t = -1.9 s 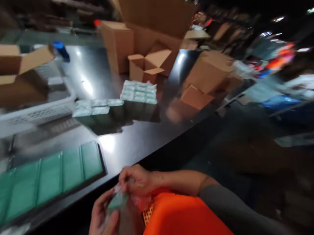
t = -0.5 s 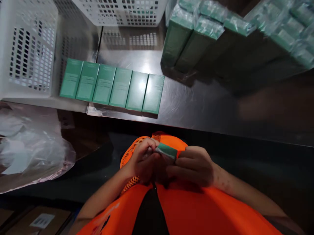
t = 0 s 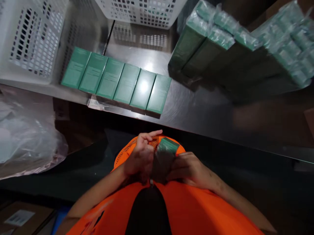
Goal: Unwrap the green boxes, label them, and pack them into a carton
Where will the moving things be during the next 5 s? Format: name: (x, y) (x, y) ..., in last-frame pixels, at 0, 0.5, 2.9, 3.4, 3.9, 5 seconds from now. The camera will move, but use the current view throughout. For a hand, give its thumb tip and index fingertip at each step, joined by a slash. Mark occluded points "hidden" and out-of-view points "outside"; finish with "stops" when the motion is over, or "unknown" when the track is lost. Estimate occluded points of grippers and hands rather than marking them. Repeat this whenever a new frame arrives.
green box: (164, 159) (163, 163) (176, 99) stops
green box: (207, 54) (207, 54) (219, 49) (184, 117) (170, 154) (173, 153)
left hand: (157, 152)/(156, 143) (165, 153)/(160, 141) unknown
right hand: (173, 179)/(166, 180) (179, 186)/(174, 192) (206, 60)/(223, 26) (199, 136)/(205, 112) (177, 143)/(176, 139) (189, 154)/(185, 153)

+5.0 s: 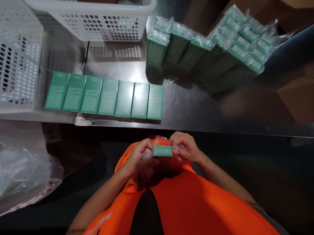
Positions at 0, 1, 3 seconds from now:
green box: (162, 153) (160, 150) (177, 105)
crumpled clear plastic wrap: (146, 155) (144, 154) (165, 166)
left hand: (161, 161)/(151, 154) (154, 154)/(151, 145) (156, 170)/(160, 171)
right hand: (174, 152)/(173, 151) (174, 155)/(169, 156) (187, 91)/(185, 88)

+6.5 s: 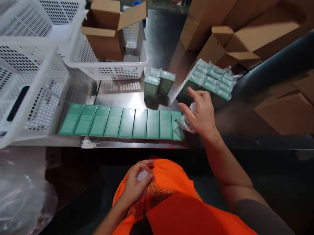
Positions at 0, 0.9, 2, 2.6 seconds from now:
green box: (166, 85) (146, 167) (193, 125) (191, 125)
crumpled clear plastic wrap: (143, 175) (133, 185) hidden (152, 187)
left hand: (152, 172)/(150, 174) (148, 163)/(145, 155) unknown
right hand: (179, 104)/(187, 87) (158, 161)/(157, 139) (193, 115)/(195, 110) (158, 92)/(168, 66)

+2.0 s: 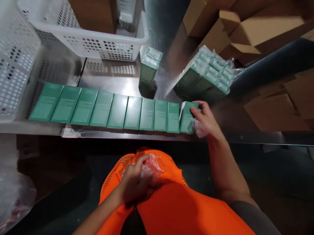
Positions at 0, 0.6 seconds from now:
right hand: (191, 107)/(192, 103) (157, 77)/(173, 44)

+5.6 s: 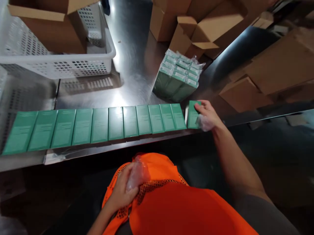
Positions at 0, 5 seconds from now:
crumpled clear plastic wrap: (137, 175) (99, 144)
right hand: (197, 102)/(197, 102) (106, 143)/(115, 144)

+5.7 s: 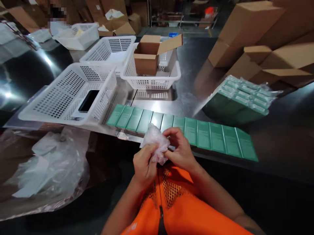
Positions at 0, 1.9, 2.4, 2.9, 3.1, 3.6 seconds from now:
green box: (217, 103) (217, 103) (217, 102) (203, 96) (183, 119) (150, 114)
left hand: (154, 153)/(160, 146) (170, 145)/(167, 148) (190, 144)/(199, 143) (181, 104)/(184, 106) (186, 96)/(187, 103) (152, 119)/(153, 114)

